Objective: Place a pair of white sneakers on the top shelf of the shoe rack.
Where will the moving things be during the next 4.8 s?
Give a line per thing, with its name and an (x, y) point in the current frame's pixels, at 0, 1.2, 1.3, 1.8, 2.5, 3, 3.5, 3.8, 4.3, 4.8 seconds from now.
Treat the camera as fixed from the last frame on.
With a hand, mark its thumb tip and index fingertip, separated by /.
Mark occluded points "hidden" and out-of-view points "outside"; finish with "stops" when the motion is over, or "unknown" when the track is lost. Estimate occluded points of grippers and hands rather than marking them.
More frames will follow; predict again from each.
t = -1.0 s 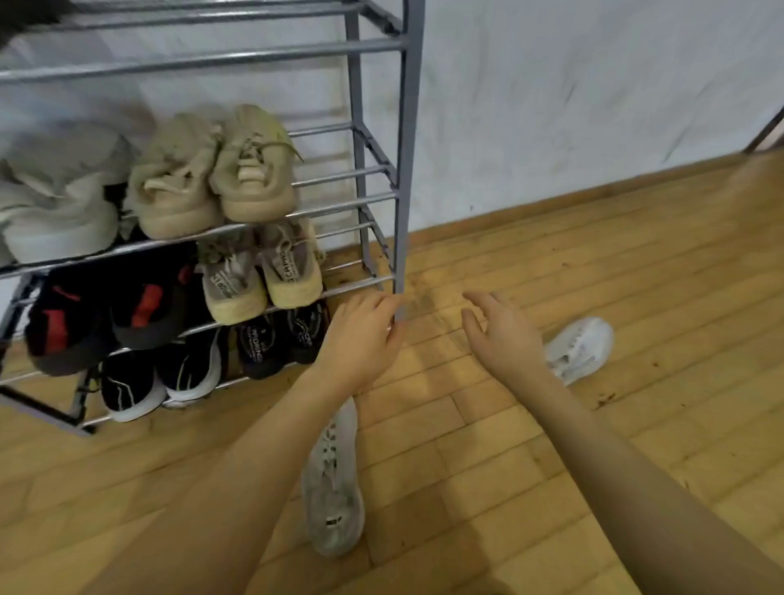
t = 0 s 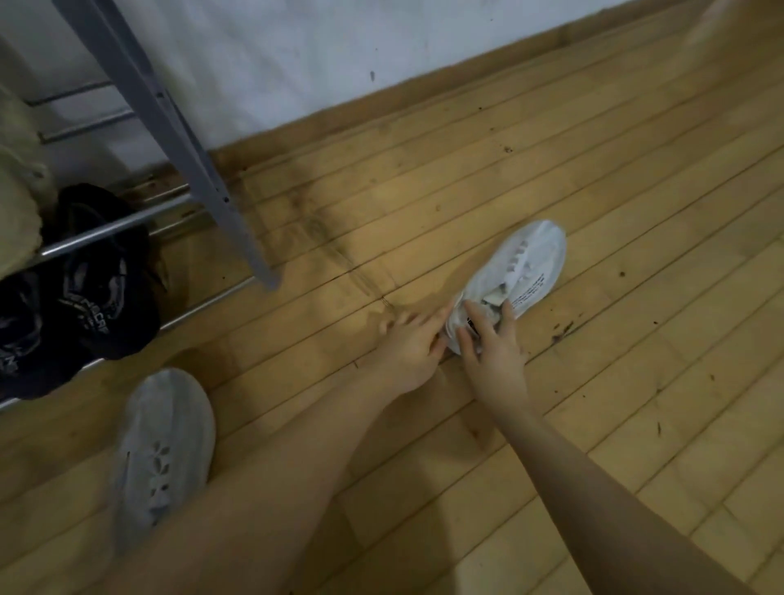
white sneaker: (162, 464) (164, 466) (163, 469) (164, 458) (176, 434) (105, 307) hidden hidden hidden hidden
white sneaker: (510, 282) (285, 408) (266, 428) (239, 444) (246, 435) (97, 366) hidden hidden hidden hidden
left hand: (444, 330)/(451, 297) (237, 552)/(200, 483) (232, 558)/(187, 487) (210, 560)/(185, 490) (216, 549)/(207, 488) (150, 519)/(146, 394) unknown
right hand: (461, 325)/(465, 300) (286, 493)/(284, 437) (275, 518)/(272, 461) (259, 533)/(240, 469) (258, 512)/(251, 455) (235, 431)/(239, 330) unknown

